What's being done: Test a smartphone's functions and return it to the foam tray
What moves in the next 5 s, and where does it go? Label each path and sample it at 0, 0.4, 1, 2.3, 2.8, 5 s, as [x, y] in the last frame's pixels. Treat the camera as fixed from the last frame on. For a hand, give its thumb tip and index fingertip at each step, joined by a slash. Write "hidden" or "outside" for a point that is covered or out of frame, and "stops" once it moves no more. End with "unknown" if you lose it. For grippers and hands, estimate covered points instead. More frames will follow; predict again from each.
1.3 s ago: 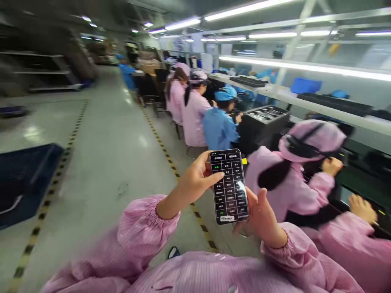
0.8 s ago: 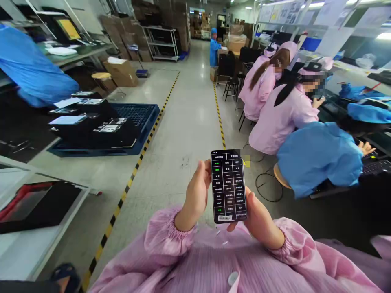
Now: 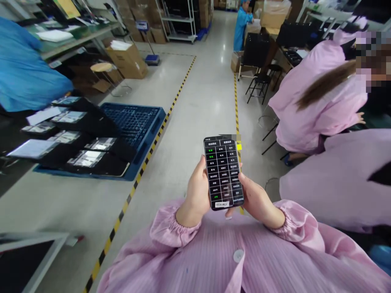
smartphone with yellow tab and barcode label: [223, 173] [218, 135] [221, 103] [251, 46] [265, 46] [305, 95]
left hand: [206, 152]/[231, 161] [207, 122]/[222, 130] [214, 96]/[225, 103] [252, 45]/[258, 51] [268, 50]/[267, 52] unknown
right hand: [236, 172]/[221, 184] [232, 129]/[232, 119] [229, 97]/[235, 84] [262, 43]/[258, 50] [273, 42]/[270, 49] unknown

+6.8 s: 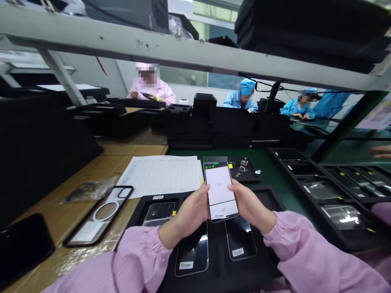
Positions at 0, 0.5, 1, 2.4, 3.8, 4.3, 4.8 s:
smartphone with yellow tab and barcode label: [221, 190] [227, 199] [228, 203] [224, 198] [200, 187] [168, 210] [101, 257]
left hand: [214, 185]/[225, 180] [217, 215]/[228, 187] [219, 222]/[230, 189] [213, 214]/[225, 185] [190, 175]/[212, 175] unknown
right hand: [225, 188]/[219, 182] [234, 183]/[233, 166] [235, 179]/[233, 167] [236, 186]/[235, 164] [234, 174]/[236, 172] [237, 174]/[238, 170] [239, 164]/[239, 162]

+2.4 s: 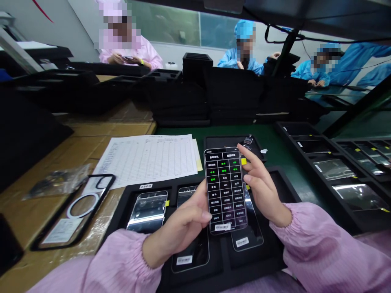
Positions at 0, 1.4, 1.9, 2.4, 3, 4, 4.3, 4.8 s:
smartphone with yellow tab and barcode label: [225, 190] [198, 169] [161, 192] [85, 240] [172, 208] [187, 184] [184, 185] [184, 188]
small SIM card tray: hidden hidden hidden [242, 144] [241, 147] [221, 217] [201, 284] [202, 289]
left hand: [211, 216]/[226, 173] [176, 163]/[208, 160] unknown
right hand: [241, 174]/[239, 146] [235, 154]/[237, 151] [238, 154]/[239, 150] [241, 143]/[242, 141] [235, 149]/[239, 152] [221, 275]/[207, 260] outside/[199, 270] outside

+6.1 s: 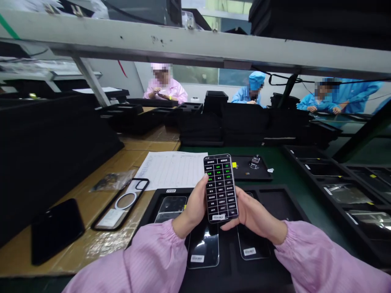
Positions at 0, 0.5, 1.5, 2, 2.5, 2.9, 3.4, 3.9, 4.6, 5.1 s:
smartphone with yellow tab and barcode label: [221, 188] [220, 188] [225, 198] [226, 201] [228, 202] [228, 201] [227, 201] [223, 196] [223, 197] [220, 192]
left hand: [210, 170]/[225, 176] [214, 185]/[219, 183] [213, 176]/[228, 176] [216, 179]/[229, 175] [215, 180]/[230, 174] [216, 181]/[230, 174] [215, 179]/[230, 175] [210, 176]/[227, 173] [210, 178]/[229, 175] [206, 175]/[224, 172]
right hand: [235, 190]/[219, 186] [231, 198]/[220, 187] [238, 196]/[236, 172] [225, 227]/[221, 198] [234, 197]/[233, 175] [233, 200]/[232, 176] [234, 212]/[229, 189] [238, 218]/[228, 205] [239, 199]/[241, 174] [228, 207]/[236, 176]

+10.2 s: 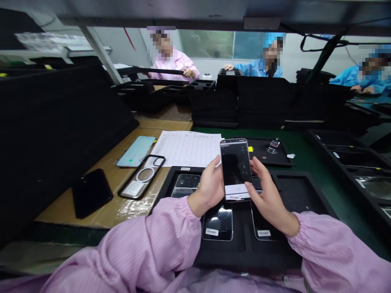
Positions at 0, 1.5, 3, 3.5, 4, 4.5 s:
smartphone with yellow tab and barcode label: [236, 169] [242, 173] [242, 167] [243, 170] stops
left hand: [223, 157]/[244, 154] [227, 162]/[241, 166] [229, 158]/[245, 155] [233, 162]/[246, 162] [237, 169]/[244, 163] [238, 171]/[243, 162]
right hand: [249, 183]/[256, 158] [252, 177]/[250, 163] [251, 182]/[254, 158] [256, 174]/[254, 161] [256, 175]/[253, 160] [258, 177]/[265, 154]

